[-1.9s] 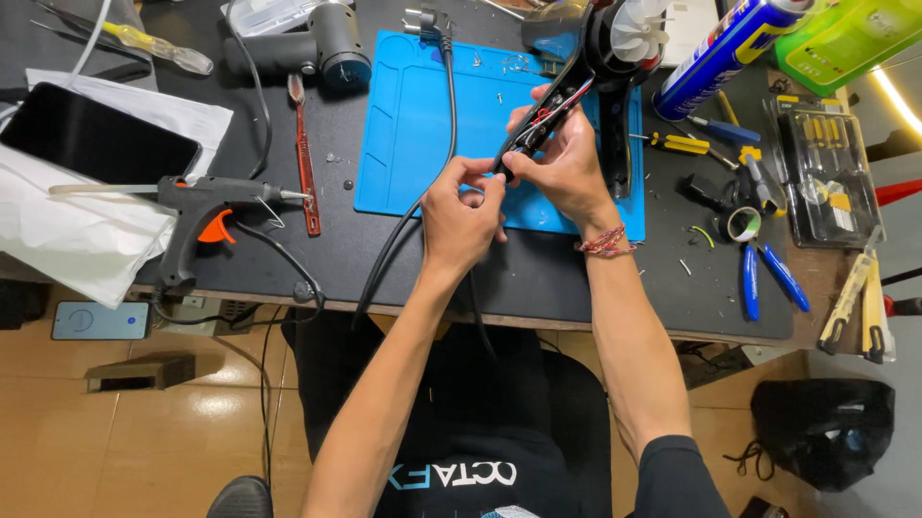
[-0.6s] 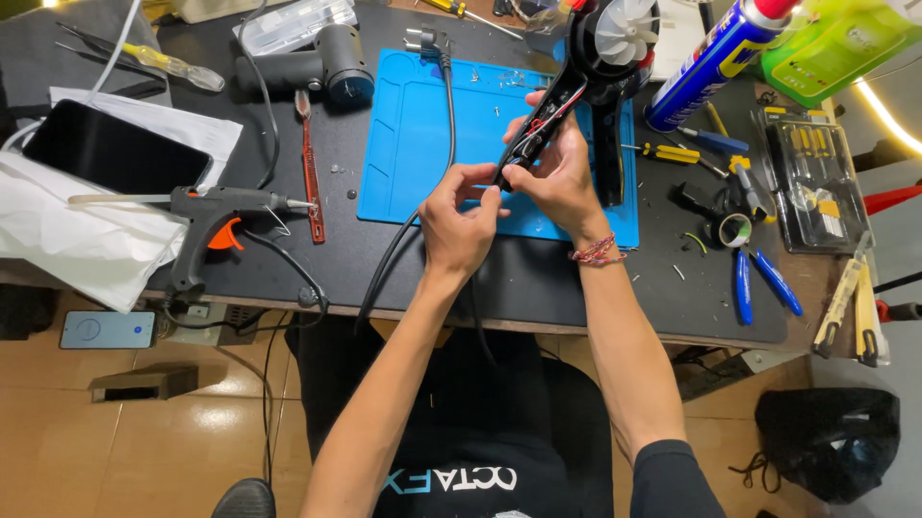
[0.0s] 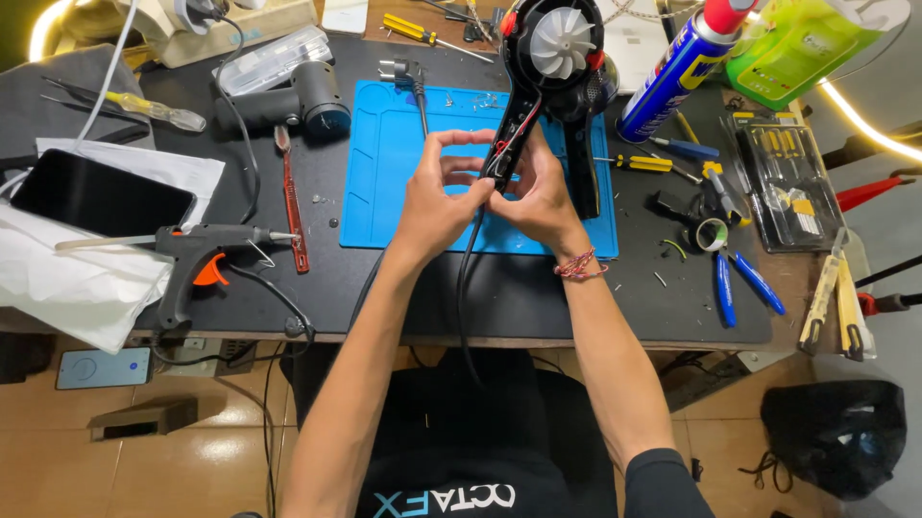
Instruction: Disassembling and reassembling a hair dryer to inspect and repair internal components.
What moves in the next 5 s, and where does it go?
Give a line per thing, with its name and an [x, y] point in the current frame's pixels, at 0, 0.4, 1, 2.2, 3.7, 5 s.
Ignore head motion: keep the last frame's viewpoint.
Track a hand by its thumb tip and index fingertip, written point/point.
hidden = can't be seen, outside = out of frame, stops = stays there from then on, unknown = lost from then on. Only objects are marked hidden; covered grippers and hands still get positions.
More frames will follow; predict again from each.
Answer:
black hair dryer body with cord: [536, 83] [529, 78] [519, 71] [503, 66] [528, 64] [512, 61]
black hair dryer rear cover: [581, 127] [581, 127] [581, 127] [581, 127] [604, 70] [602, 52]
left hand: [493, 181]/[478, 133] [502, 187]/[503, 145] [511, 189]/[505, 148] [503, 192]/[504, 145] [540, 180]/[537, 124] [536, 179]/[528, 124]
right hand: [474, 190]/[495, 126] [479, 197]/[515, 99] [490, 197]/[517, 97] [495, 197]/[518, 101] [583, 145]/[605, 109] [552, 136]/[578, 101]

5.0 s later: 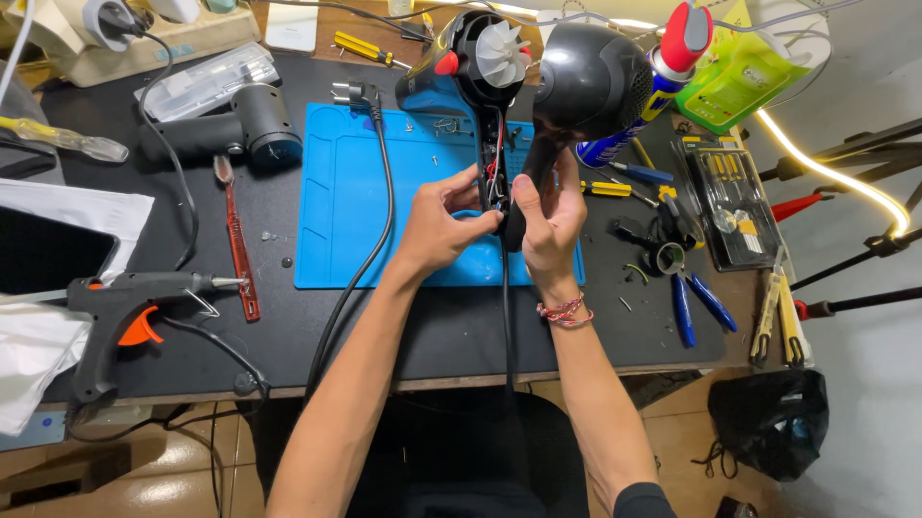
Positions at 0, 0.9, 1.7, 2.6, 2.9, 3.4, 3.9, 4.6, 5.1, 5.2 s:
black hair dryer body with cord: [478, 95] [476, 90] [469, 92] [479, 90] [480, 91] [484, 90] [486, 94] [492, 89] [495, 91] [504, 93]
black hair dryer rear cover: [579, 104] [563, 84] [561, 82] [561, 83] [560, 83] [561, 82] [555, 84] [558, 84] [561, 87] [571, 92]
left hand: [506, 215]/[496, 158] [505, 213]/[495, 159] [498, 215]/[492, 159] [481, 219]/[493, 159] [485, 224]/[496, 158] [490, 226]/[494, 163] [488, 231]/[493, 168] [506, 226]/[494, 161] stops
right hand: [522, 174]/[547, 138] [512, 151]/[533, 114] [503, 153]/[531, 111] [526, 157]/[545, 121] [524, 155]/[540, 119] [531, 148]/[537, 121] [524, 151]/[542, 119] [529, 152]/[541, 123] [534, 156]/[537, 133] [539, 154]/[531, 139]

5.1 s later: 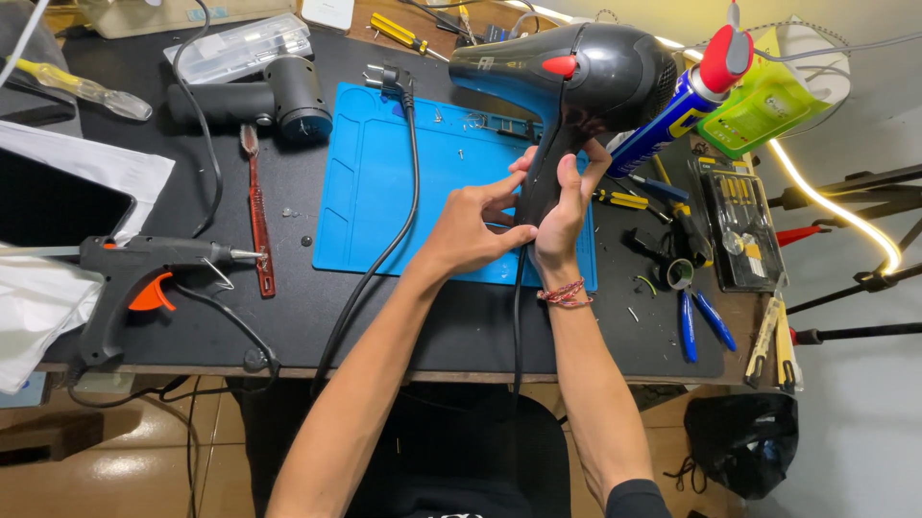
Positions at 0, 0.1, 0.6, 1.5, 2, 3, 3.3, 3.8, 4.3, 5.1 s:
black hair dryer body with cord: [542, 89] [550, 92] [561, 99] [554, 96] [568, 93] [575, 91] [573, 89] [618, 95] [612, 104] [653, 117]
black hair dryer rear cover: [611, 92] [620, 98] [631, 111] [623, 118] [635, 125] [632, 139] [619, 143] [584, 153] [559, 136] [584, 117]
left hand: [538, 229]/[528, 162] [536, 232]/[527, 167] [542, 233]/[542, 172] [550, 224]/[539, 213] [559, 194]/[549, 161] [538, 206]/[505, 167] [537, 208]/[518, 171] [555, 222]/[550, 155] [547, 229]/[544, 179] [625, 196]/[685, 59]
right hand: [573, 158]/[577, 136] [579, 157]/[571, 141] [602, 154]/[544, 147] [591, 171]/[542, 158] [588, 175]/[544, 156] [574, 183]/[545, 148] [552, 186]/[555, 141] [534, 185]/[547, 164] [543, 181]/[552, 183] [531, 177]/[557, 167]

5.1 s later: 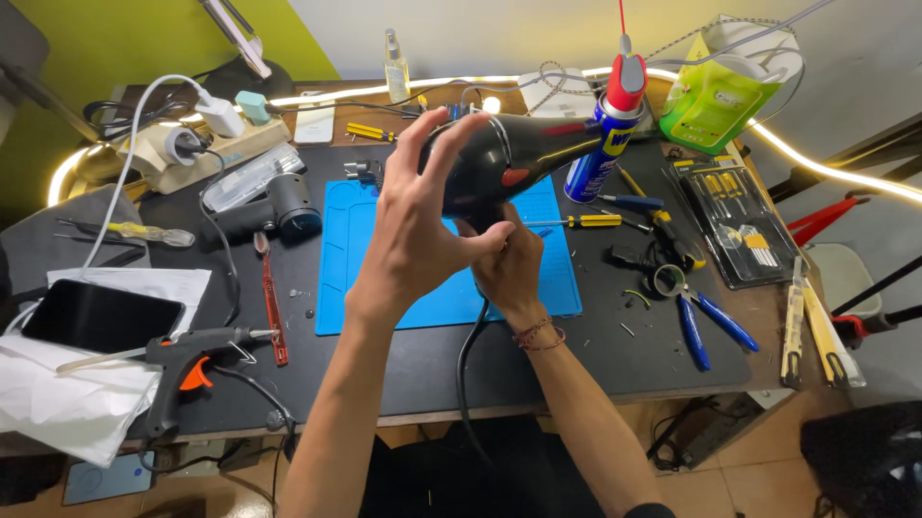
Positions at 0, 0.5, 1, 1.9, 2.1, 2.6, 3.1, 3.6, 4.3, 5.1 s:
black hair dryer body with cord: [521, 158] [521, 161] [518, 162] [520, 159] [520, 160] [523, 161] [510, 165] [512, 164] [532, 185] [515, 152]
black hair dryer rear cover: [464, 173] [466, 164] [463, 162] [465, 162] [466, 164] [471, 165] [450, 174] [450, 170] [469, 215] [541, 191]
left hand: [498, 229]/[483, 120] [495, 181]/[498, 122] [499, 182]/[489, 132] [508, 183]/[501, 127] [504, 181]/[510, 133] [511, 185]/[509, 137] [497, 221]/[502, 134] [503, 166]/[494, 138] [500, 159]/[511, 135] [580, 186]/[530, 150]
right hand: [458, 226]/[478, 213] [456, 226]/[482, 225] [451, 229]/[481, 230] [453, 231]/[477, 227] [454, 232]/[479, 222] [453, 232]/[477, 225] [449, 232]/[471, 233] [449, 233]/[472, 233] [462, 240]/[481, 259] [484, 246]/[491, 245]

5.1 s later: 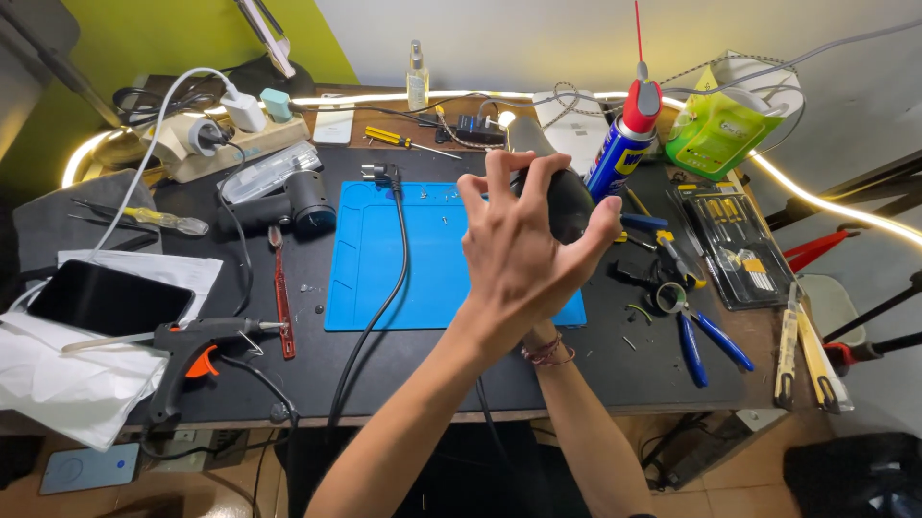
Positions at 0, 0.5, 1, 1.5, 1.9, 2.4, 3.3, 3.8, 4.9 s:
black hair dryer body with cord: [542, 170] [536, 195] [529, 193] [539, 197] [535, 197] [535, 199] [522, 220] [532, 203] [537, 198]
black hair dryer rear cover: [565, 209] [594, 227] [588, 222] [593, 226] [591, 226] [601, 229] [586, 234] [601, 236] [595, 241]
left hand: [617, 206]/[567, 169] [515, 31]/[494, 51] [573, 78]/[557, 33] [590, 288]/[593, 162] [591, 275]/[581, 167] [601, 254]/[589, 171] [569, 218]/[565, 192] [581, 241]/[575, 165] [609, 281]/[547, 168]
right hand: [498, 258]/[506, 257] [516, 280]/[513, 257] [513, 283]/[511, 258] [515, 280]/[512, 258] [521, 288]/[519, 270] [532, 288]/[528, 294] [513, 301]/[510, 275] [519, 295]/[511, 274] [564, 294]/[560, 283]

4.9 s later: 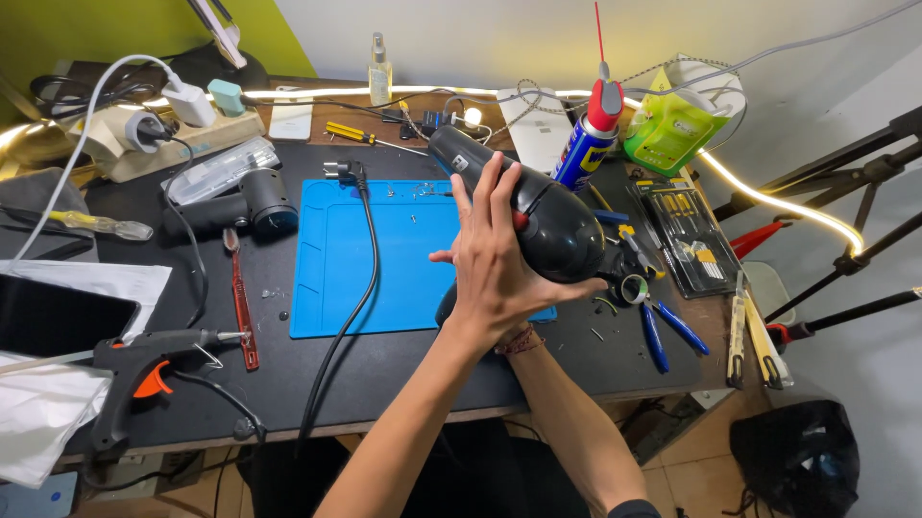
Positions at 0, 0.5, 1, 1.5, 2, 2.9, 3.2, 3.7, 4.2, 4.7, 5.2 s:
left hand: [579, 275]/[517, 164] [601, 284]/[529, 185] [538, 290]/[491, 221] [523, 265]/[486, 226] [526, 275]/[490, 238] [498, 252]/[517, 209] [502, 256]/[517, 213] [510, 258]/[520, 215] [510, 261]/[520, 221] stops
right hand: [531, 288]/[527, 278] [531, 295]/[527, 286] [525, 302]/[521, 295] [524, 318]/[520, 312] [522, 324]/[519, 319] [497, 307]/[494, 306] [485, 294]/[482, 294] [480, 293]/[476, 294] [482, 294]/[479, 290] [485, 291]/[470, 263] [482, 299]/[488, 280]

